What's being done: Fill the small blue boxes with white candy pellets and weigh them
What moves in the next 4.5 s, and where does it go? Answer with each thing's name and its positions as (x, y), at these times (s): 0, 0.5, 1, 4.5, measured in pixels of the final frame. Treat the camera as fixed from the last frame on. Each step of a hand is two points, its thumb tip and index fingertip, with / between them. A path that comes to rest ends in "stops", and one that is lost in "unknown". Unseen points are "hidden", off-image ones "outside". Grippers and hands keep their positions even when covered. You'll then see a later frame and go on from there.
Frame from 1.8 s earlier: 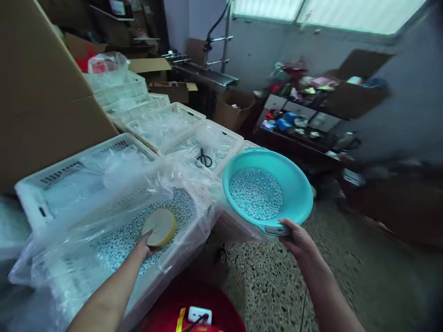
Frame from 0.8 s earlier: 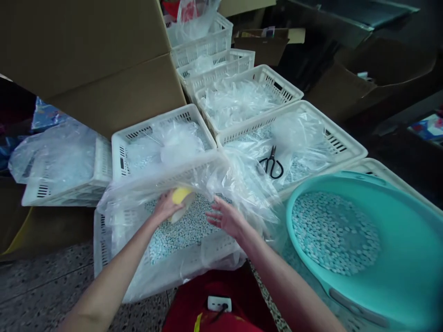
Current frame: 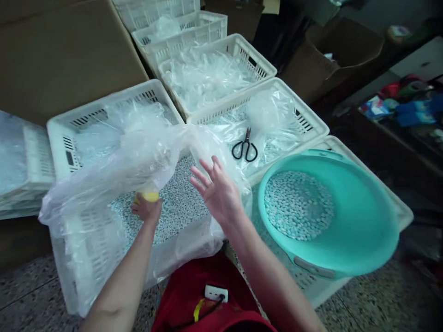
turquoise plastic basin: (327, 214) (327, 214) (327, 214) (310, 222)
yellow plastic bowl: (149, 192) (196, 200) (175, 203) (190, 208)
left hand: (164, 198)/(146, 190) (191, 200)/(189, 190) (164, 202)/(169, 200) (178, 201)/(184, 198)
right hand: (216, 164)/(213, 156) (269, 264)/(262, 249) (264, 277)/(264, 265) (324, 249)/(341, 256)

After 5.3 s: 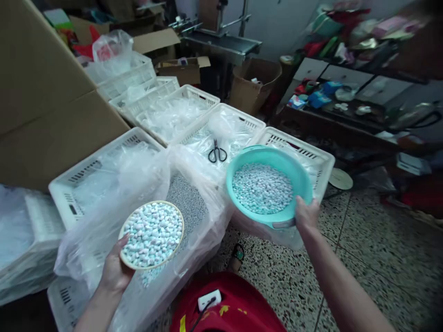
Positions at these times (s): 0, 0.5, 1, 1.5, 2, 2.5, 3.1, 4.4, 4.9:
yellow plastic bowl: (152, 234) (276, 170) (220, 192) (176, 194) (195, 208) (180, 216) (136, 252) (295, 178) (149, 235)
left hand: (137, 236)/(138, 224) (277, 185)/(274, 164) (227, 216)/(206, 198) (185, 199)/(169, 199) (189, 210)/(189, 203) (171, 219)/(174, 212) (125, 267)/(121, 248) (280, 197)/(305, 192) (153, 246)/(145, 231)

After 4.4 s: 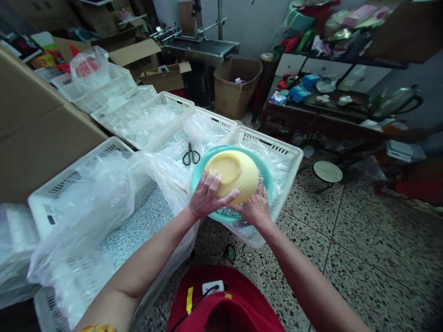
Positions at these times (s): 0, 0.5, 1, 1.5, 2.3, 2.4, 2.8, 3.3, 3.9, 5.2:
yellow plastic bowl: (232, 177) (118, 241) (149, 201) (167, 205) (146, 225) (134, 230) (146, 209) (215, 160) (228, 152) (222, 156)
left hand: (223, 196)/(234, 190) (121, 251)/(115, 237) (152, 211)/(143, 201) (167, 212)/(166, 200) (134, 224)/(141, 221) (123, 229)/(129, 224) (128, 205)/(135, 197) (216, 161)/(203, 148) (229, 165)/(217, 142) (217, 180)/(205, 149)
right hand: (228, 203)/(249, 178) (219, 200)/(238, 178) (220, 196)/(235, 174) (224, 195)/(237, 177) (220, 196)/(234, 177) (222, 195)/(236, 177) (214, 187)/(220, 170) (233, 196)/(240, 184) (225, 188)/(249, 162) (228, 191)/(247, 168)

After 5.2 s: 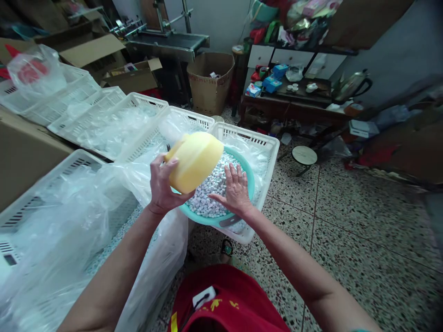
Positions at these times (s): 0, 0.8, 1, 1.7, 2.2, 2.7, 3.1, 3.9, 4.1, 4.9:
yellow plastic bowl: (195, 161) (137, 205) (151, 219) (129, 257) (113, 243) (197, 174) (204, 164) (203, 153) (203, 153) (222, 178)
left hand: (193, 187)/(174, 157) (143, 214)/(132, 206) (151, 231)/(147, 216) (114, 259)/(125, 252) (87, 244)/(102, 225) (202, 175)/(180, 157) (209, 167)/(188, 149) (207, 166)/(188, 142) (205, 170)/(188, 143) (219, 203)/(218, 193)
right hand: (209, 195)/(225, 168) (206, 196)/(216, 175) (205, 196)/(213, 175) (207, 194)/(217, 176) (222, 191)/(224, 185) (212, 208)/(235, 171) (208, 199)/(231, 165) (208, 190)/(222, 162) (210, 191)/(223, 164) (248, 197)/(251, 183)

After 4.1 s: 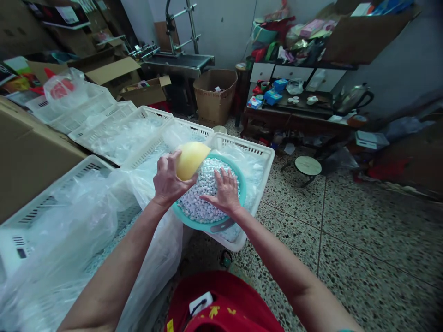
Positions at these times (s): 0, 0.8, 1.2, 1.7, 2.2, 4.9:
yellow plastic bowl: (192, 160) (212, 184) (100, 218) (94, 238) hidden hidden
left hand: (195, 175)/(180, 151) (208, 207)/(208, 198) (96, 237)/(59, 235) (172, 163)/(171, 158) (191, 157)/(189, 162) unknown
right hand: (202, 195)/(215, 171) (235, 203)/(240, 189) (242, 212)/(251, 201) (219, 216)/(219, 218) (223, 210)/(225, 212) unknown

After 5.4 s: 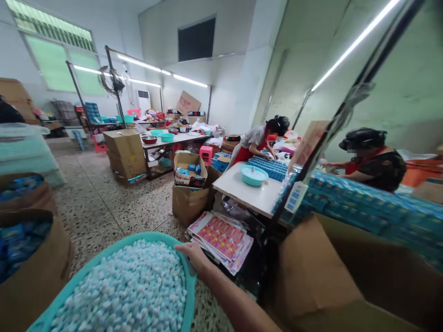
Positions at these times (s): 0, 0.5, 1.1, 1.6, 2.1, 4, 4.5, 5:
turquoise plastic basin: (119, 297) (106, 180) (82, 145) (65, 134) (68, 128) (125, 119) (130, 118) (131, 119)
right hand: (175, 247)/(180, 255) (130, 166)/(132, 172) (98, 139)/(100, 143) (79, 131)/(81, 134) (80, 126)/(81, 129) (130, 118)/(131, 120) (134, 117)/(135, 118) (135, 118)/(135, 119)

